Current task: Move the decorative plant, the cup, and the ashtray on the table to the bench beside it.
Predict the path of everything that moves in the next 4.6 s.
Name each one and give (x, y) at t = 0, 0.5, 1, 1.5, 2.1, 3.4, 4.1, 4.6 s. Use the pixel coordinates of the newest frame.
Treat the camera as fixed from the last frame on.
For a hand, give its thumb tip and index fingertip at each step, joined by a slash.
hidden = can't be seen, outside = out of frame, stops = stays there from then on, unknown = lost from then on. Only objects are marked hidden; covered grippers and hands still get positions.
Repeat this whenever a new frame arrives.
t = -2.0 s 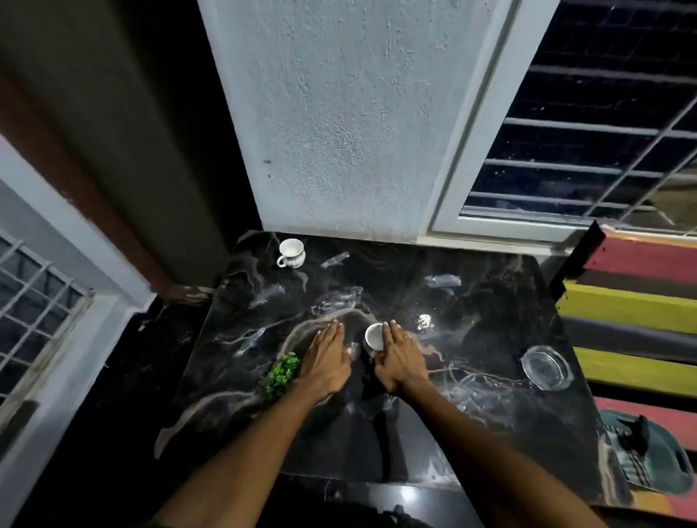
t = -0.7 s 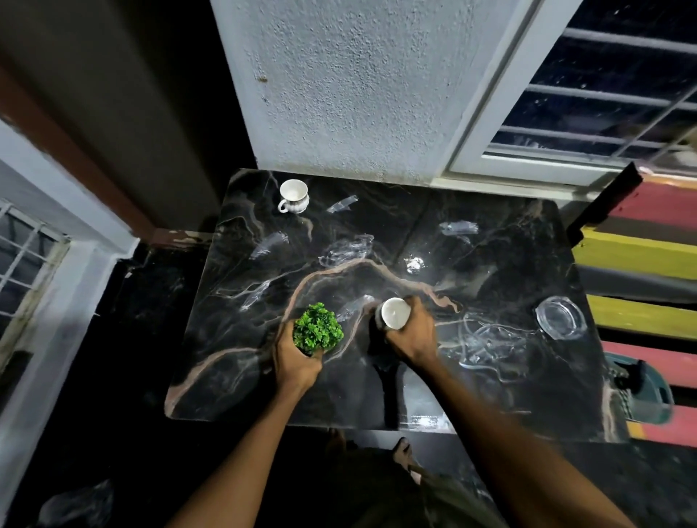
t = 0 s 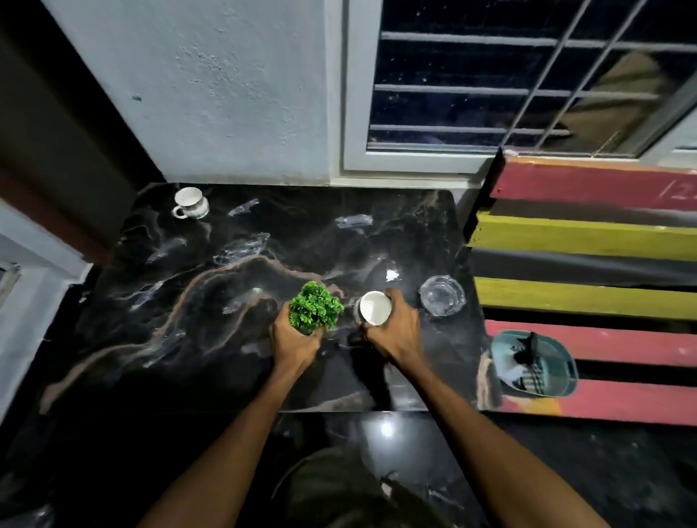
small green decorative plant: (315, 308) (468, 276) (536, 262) (491, 270) (482, 279) stops
white cup: (374, 308) (526, 287) (565, 278) (521, 279) (509, 286) stops
clear glass ashtray: (441, 296) (441, 296) (441, 296) (441, 296) (441, 296) (441, 296) (441, 295) (421, 287)
left hand: (325, 329)/(309, 307) (473, 297)/(463, 274) (539, 278)/(530, 260) (497, 283)/(485, 274) (491, 288)/(473, 281) (507, 267)/(510, 260) (388, 300)/(374, 273) (366, 278)/(358, 260)
right hand: (357, 311)/(378, 296) (507, 289)/(531, 277) (551, 283)/(569, 271) (515, 283)/(526, 272) (505, 293)/(516, 278) (521, 263)/(512, 261) (446, 306)/(474, 299) (426, 285)/(425, 304)

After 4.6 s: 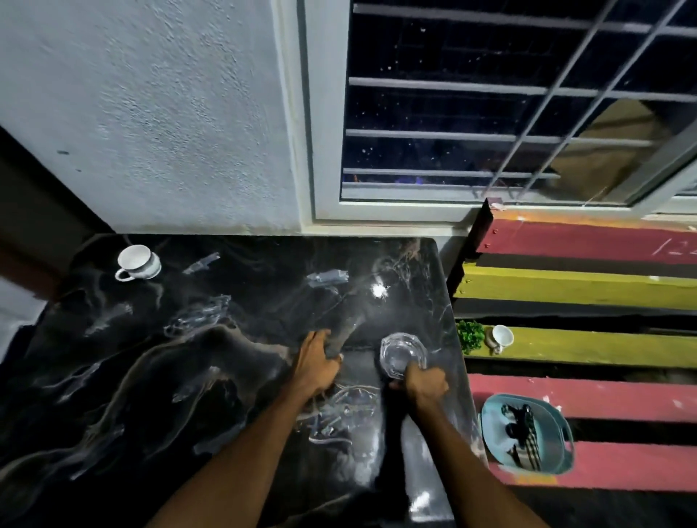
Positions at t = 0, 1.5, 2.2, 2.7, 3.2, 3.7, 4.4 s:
white cup: (138, 262) (190, 281) (451, 401) (557, 371) (563, 339) (533, 333) (525, 336)
clear glass ashtray: (402, 356) (268, 330) (509, 411) (609, 403) (595, 355) (564, 343) (555, 343)
left hand: (338, 356)/(330, 331) (183, 305)/(186, 306) (437, 425)/(445, 435) (546, 395)/(548, 402) (566, 360)/(562, 359) (542, 349)/(533, 349) (533, 351)/(530, 353)
right hand: (407, 361)/(407, 378) (277, 349)/(276, 339) (538, 445)/(536, 437) (636, 431)/(630, 424) (612, 370)/(608, 366) (583, 355)/(574, 346) (571, 353)/(567, 347)

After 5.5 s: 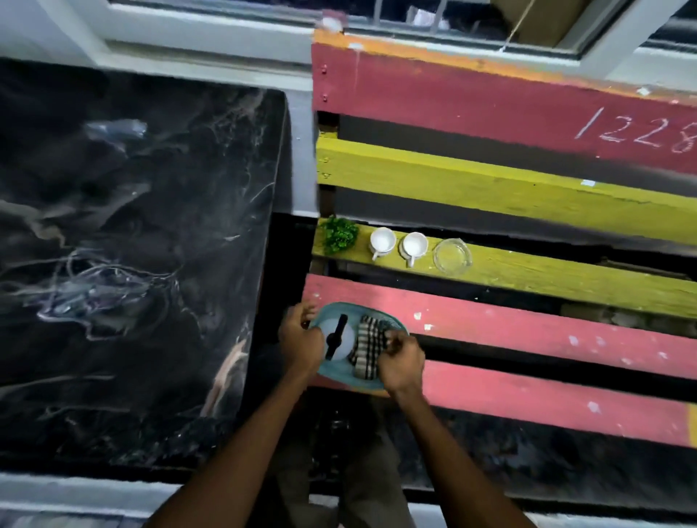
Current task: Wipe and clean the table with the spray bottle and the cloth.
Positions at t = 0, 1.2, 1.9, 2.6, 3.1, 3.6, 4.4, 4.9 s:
white spray bottle with black nozzle: (335, 337) (335, 350) (187, 412) outside outside outside outside outside
black and white checkered cloth: (370, 347) (380, 350) (283, 295) (204, 345) (238, 345) (237, 349) (242, 344) (240, 323)
left hand: (311, 332)/(318, 309) (351, 329)/(342, 321) (173, 360)/(169, 360) outside outside (5, 382)/(8, 386) outside outside
right hand: (392, 360)/(384, 342) (391, 355)/(383, 338) (257, 344)/(247, 345) (125, 414)/(151, 386) (160, 379)/(203, 337) (166, 377)/(207, 336) (162, 369)/(208, 332) (144, 333)/(201, 303)

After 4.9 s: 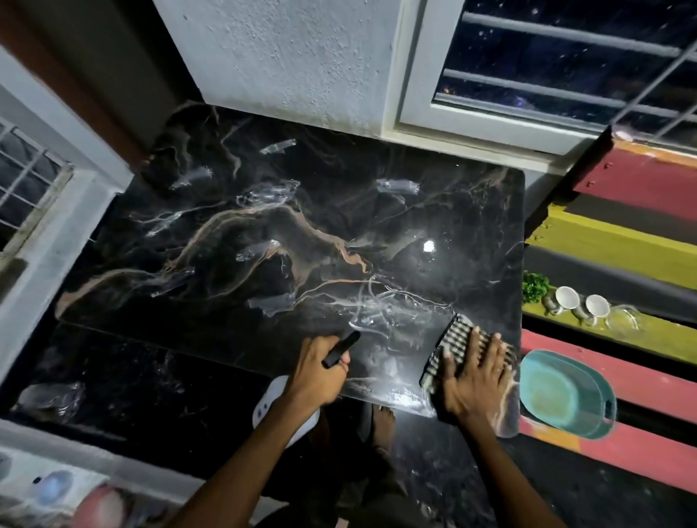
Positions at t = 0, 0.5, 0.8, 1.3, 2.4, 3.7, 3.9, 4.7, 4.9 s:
white spray bottle with black nozzle: (293, 398) (265, 399) (268, 400) (265, 411) (358, 382) (400, 281) (387, 267) (351, 230) (343, 238)
black and white checkered cloth: (463, 355) (348, 345) (429, 290) (422, 357) (446, 382) (483, 338) (497, 279) (451, 198) (394, 252)
left hand: (337, 361)/(346, 364) (302, 360)/(311, 359) (299, 358)/(307, 356) (291, 371)/(307, 358) (403, 345)/(411, 352) (451, 266)/(449, 274) (438, 246)/(438, 254) (392, 211)/(396, 211) (376, 208)/(381, 211)
right hand: (450, 352)/(477, 333) (337, 350)/(343, 316) (412, 285)/(437, 270) (406, 363)/(419, 333) (435, 387)/(447, 353) (474, 339)/(496, 318) (491, 280)/(515, 265) (436, 199)/(458, 185) (385, 258)/(391, 231)

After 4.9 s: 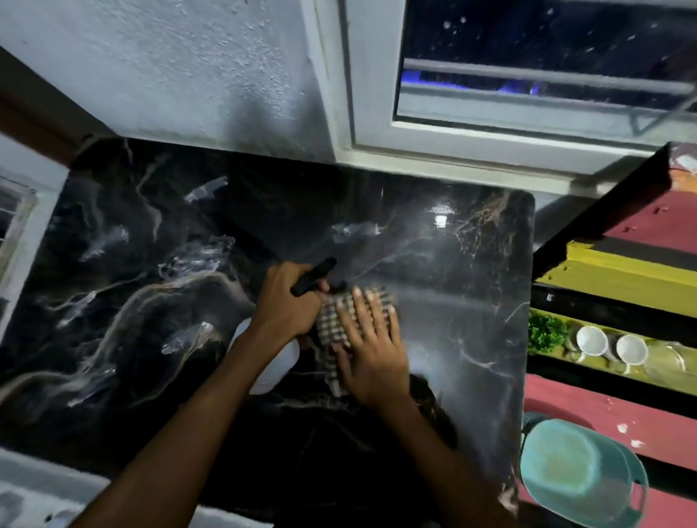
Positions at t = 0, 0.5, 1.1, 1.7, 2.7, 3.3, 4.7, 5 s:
white spray bottle with black nozzle: (269, 347) (253, 355) (278, 343) (280, 339) (142, 451) (53, 461) (27, 508) (33, 473)
black and white checkered cloth: (353, 332) (301, 249) (336, 215) (346, 221) (304, 331) (309, 264) (139, 438) (246, 237)
left hand: (316, 293)/(323, 295) (292, 286)/(299, 286) (312, 280)/(325, 277) (314, 275)/(326, 273) (171, 376)/(187, 364) (114, 381)/(111, 397) (63, 428)/(75, 418) (69, 399)/(87, 384)
right hand: (341, 342)/(349, 302) (292, 277)/(300, 237) (320, 234)/(335, 196) (326, 242)/(347, 202) (300, 344)/(295, 304) (296, 276)/(324, 246) (133, 451)/(117, 412) (233, 246)/(256, 214)

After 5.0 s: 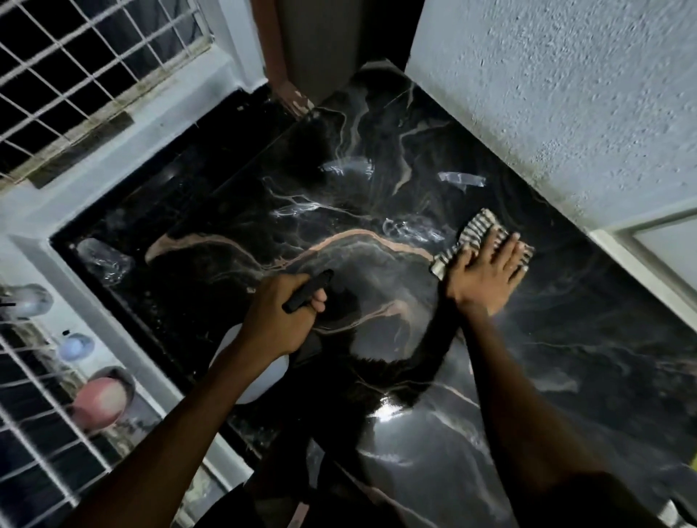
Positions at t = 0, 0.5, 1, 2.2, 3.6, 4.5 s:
white spray bottle with black nozzle: (255, 354) (310, 333) (329, 317) (298, 298) (153, 408) (114, 415)
black and white checkered cloth: (480, 248) (502, 301) (409, 309) (350, 213) (391, 335) (366, 333)
left hand: (307, 307)/(324, 302) (365, 292)/(377, 291) (379, 274)/(392, 275) (339, 253)/(354, 248) (231, 352)/(232, 363) (177, 357)/(186, 355)
right hand: (469, 251)/(498, 233) (490, 305)/(514, 284) (397, 316)/(407, 280) (340, 234)/(348, 200) (378, 348)/(405, 321) (355, 342)/(380, 313)

